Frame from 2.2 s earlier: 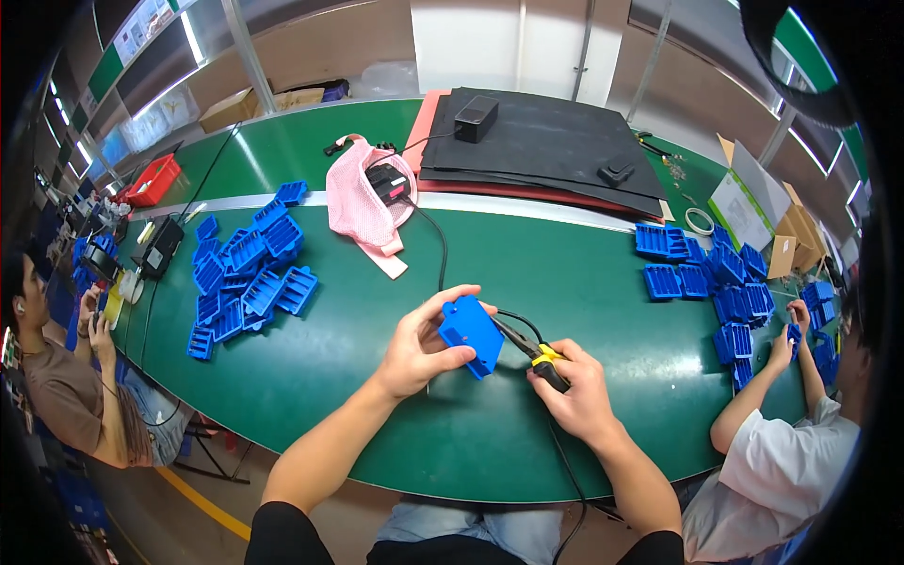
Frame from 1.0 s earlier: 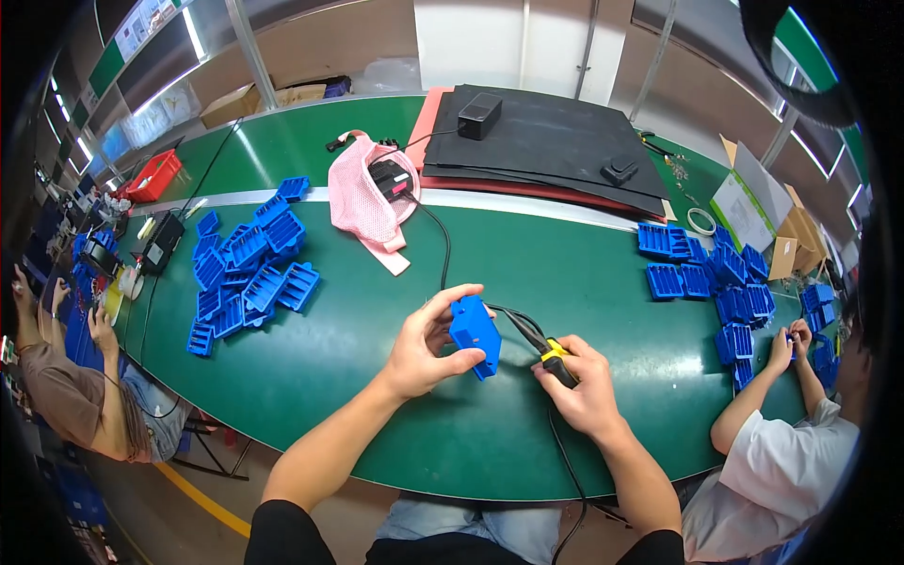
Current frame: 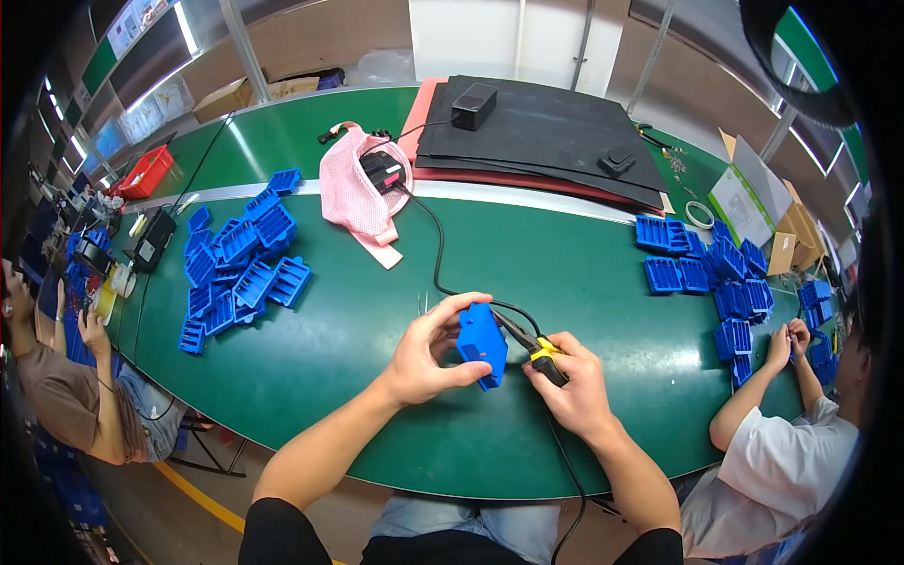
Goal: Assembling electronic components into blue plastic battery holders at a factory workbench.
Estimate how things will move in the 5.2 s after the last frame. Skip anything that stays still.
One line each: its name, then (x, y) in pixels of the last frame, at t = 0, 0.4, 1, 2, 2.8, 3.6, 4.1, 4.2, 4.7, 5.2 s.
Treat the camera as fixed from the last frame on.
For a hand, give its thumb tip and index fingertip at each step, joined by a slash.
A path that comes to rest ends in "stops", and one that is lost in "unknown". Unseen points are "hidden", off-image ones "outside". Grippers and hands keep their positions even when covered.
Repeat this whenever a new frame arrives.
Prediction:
blue plastic battery holder: (482, 345) (480, 346) (460, 319) (508, 373) stops
yellow and black needle-nose pliers: (538, 352) (541, 355) (581, 321) (591, 327) stops
small metal battery contact: hidden hidden (437, 359) (436, 356) hidden hidden (461, 328) (466, 332) (471, 354) (491, 349)
left hand: (490, 375)/(488, 300) (486, 371)/(481, 306) (467, 341)/(458, 278) (433, 363)/(435, 350) (443, 352)/(443, 343) (453, 356)/(457, 348) (454, 322)/(463, 310) (457, 324)/(468, 314) (461, 343)/(462, 346) (478, 350)/(487, 342)
right hand: (532, 374)/(536, 363) (531, 374)/(540, 368) (573, 343)/(583, 337) (525, 364)/(520, 349) stops

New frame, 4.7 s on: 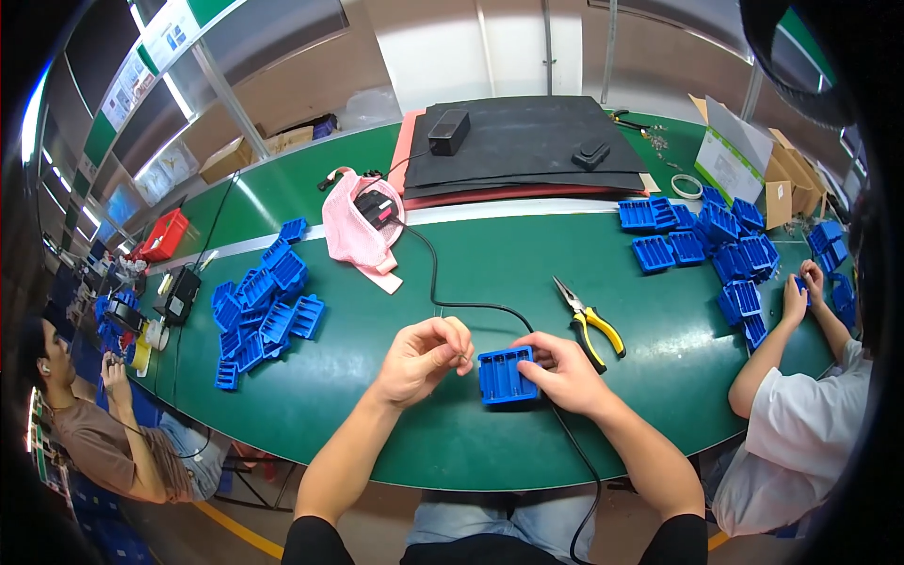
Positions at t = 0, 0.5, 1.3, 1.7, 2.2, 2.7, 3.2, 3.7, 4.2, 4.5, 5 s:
blue plastic battery holder: (508, 376) (507, 372) (506, 373) (508, 374) (507, 377) (512, 369) (503, 366) (496, 369) (491, 377) (504, 356) (483, 359)
small metal battery contact: (462, 355) (486, 349) hidden hidden hidden hidden hidden hidden hidden hidden hidden
left hand: (454, 346)/(456, 350) (478, 353)/(483, 345) (479, 356)/(483, 348) (480, 357)/(483, 351) (481, 361)/(480, 356) (473, 364)/(485, 350) (482, 355)/(491, 340) (478, 348)/(490, 337) (473, 356)/(488, 341) (473, 346)/(483, 317) (498, 378)/(492, 336)
right hand: (521, 368)/(513, 354) (521, 362)/(515, 353) (519, 364)/(512, 356) (520, 363)/(510, 355) (520, 367)/(511, 357) (526, 352)/(516, 346) (519, 360)/(509, 341) (512, 366)/(505, 343) (505, 379)/(496, 353) (521, 354)/(511, 334) (497, 393)/(496, 367)

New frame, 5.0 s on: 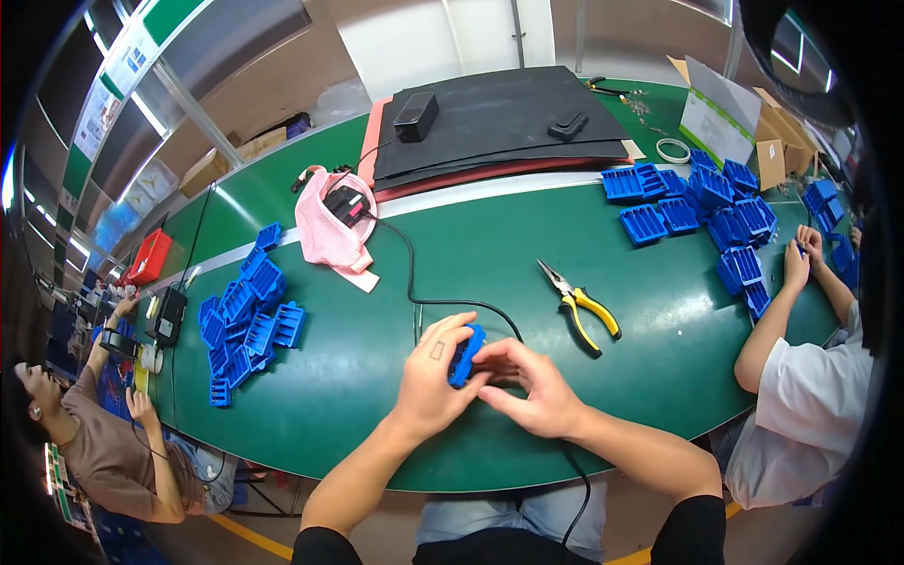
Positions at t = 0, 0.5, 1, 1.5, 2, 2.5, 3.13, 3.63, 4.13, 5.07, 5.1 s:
blue plastic battery holder: (466, 355) (460, 367) (471, 367) (418, 330) (415, 334) (410, 332) (411, 335) (412, 331) (424, 316) (487, 370) (489, 371)
yellow and black needle-nose pliers: (573, 298) (573, 298) (573, 298) (574, 298) (533, 310) (502, 350) (500, 358) (499, 361) (511, 363) (566, 304) (566, 304)
left hand: (485, 373)/(473, 330) (477, 368)/(479, 348) (476, 367)/(482, 343) (438, 335)/(436, 313) (432, 333)/(428, 316) (425, 328)/(420, 311) (425, 331)/(421, 313) (426, 329)/(421, 311) (421, 328)/(430, 312) (494, 382)/(489, 353) (495, 383)/(491, 354)
right hand: (484, 390)/(481, 362) (492, 376)/(486, 367) (496, 367)/(495, 368) (577, 343)/(598, 325) (533, 337)/(530, 337) (512, 375)/(502, 378) (506, 381)/(501, 386) (505, 385)/(503, 393) (517, 382)/(516, 399) (497, 391)/(493, 337) (498, 390)/(494, 339)

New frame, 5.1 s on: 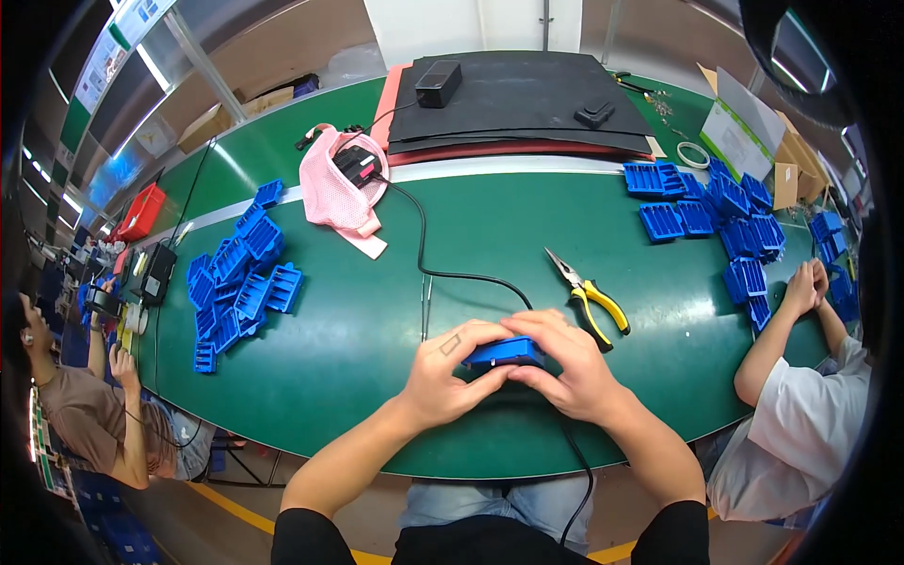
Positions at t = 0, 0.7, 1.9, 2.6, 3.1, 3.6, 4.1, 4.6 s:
blue plastic battery holder: (503, 353) (508, 353) (530, 342) (533, 352) (525, 355) (524, 359) (534, 358) (535, 359)
left hand: (507, 367)/(507, 335) (504, 359)/(500, 338) (506, 365)/(506, 338) (504, 365)/(502, 347) (492, 379)/(492, 374) (494, 385)/(491, 382) (504, 369)/(500, 356) (505, 368)/(505, 363)
right hand: (510, 374)/(513, 319) (509, 369)/(513, 347) (522, 358)/(523, 332) (515, 372)/(518, 348) (523, 394)/(521, 375) (519, 399)/(515, 386) (516, 377)/(515, 356) (516, 377)/(518, 355)

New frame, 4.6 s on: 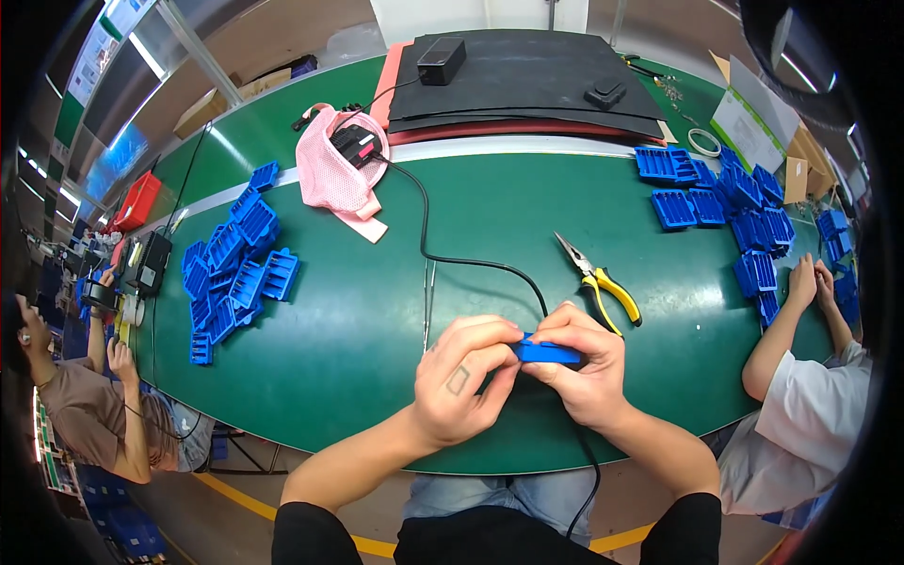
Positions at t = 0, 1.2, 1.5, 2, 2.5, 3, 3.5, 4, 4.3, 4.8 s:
blue plastic battery holder: (544, 352) (538, 366) (537, 372) (507, 348) (508, 358) (515, 358) (511, 351) (531, 341) (529, 361) (522, 332)
left hand: (512, 361)/(512, 357) (505, 372)/(504, 359) (502, 379)/(507, 363) (517, 357)/(521, 323) (507, 361)/(525, 329) (509, 367)/(533, 336) (507, 361)/(524, 325) (495, 357)/(508, 324) (495, 377)/(507, 350) (520, 359)/(528, 313)
right hand: (523, 370)/(527, 347) (521, 381)/(521, 360) (521, 392)/(519, 369) (528, 352)/(527, 318) (530, 351)/(506, 316) (537, 357)/(511, 322) (525, 363)/(522, 327) (523, 359)/(531, 330) (527, 378)/(527, 345) (538, 341)/(520, 304)

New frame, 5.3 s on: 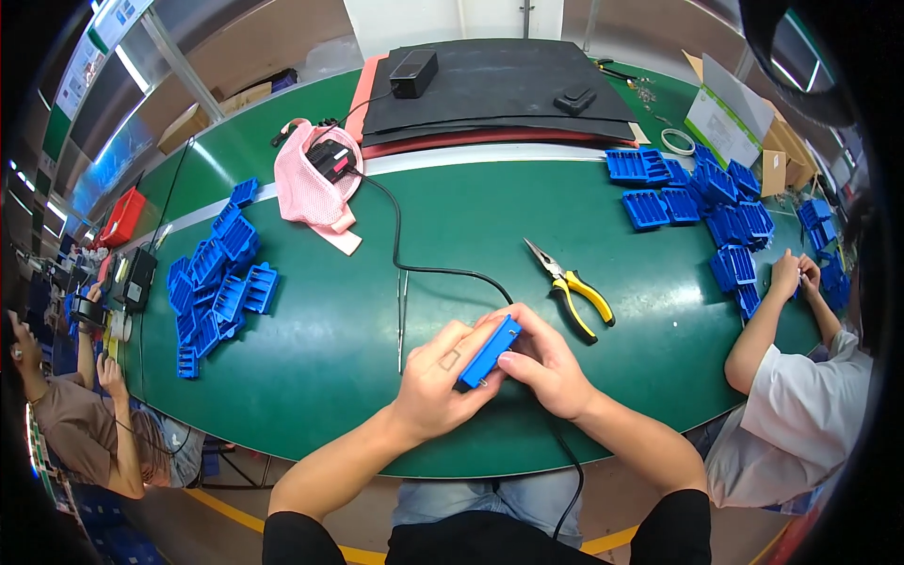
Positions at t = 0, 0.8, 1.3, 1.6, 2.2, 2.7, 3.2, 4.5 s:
blue plastic battery holder: (489, 353) (494, 362) (498, 366) (504, 372) (503, 341) (501, 341) (501, 347) (485, 372)
left hand: (497, 370)/(503, 315) (495, 374)/(505, 326) (495, 377)/(509, 327) (501, 380)/(512, 332) (479, 361)/(486, 322) (464, 360)/(474, 329) (475, 359)/(475, 325) (461, 376)/(468, 358)
right hand: (498, 358)/(486, 324) (499, 370)/(486, 334) (505, 374)/(490, 340) (511, 383)/(494, 348) (499, 358)/(511, 331) (497, 361)/(508, 335) (494, 373)/(512, 351) (477, 387)/(492, 369)

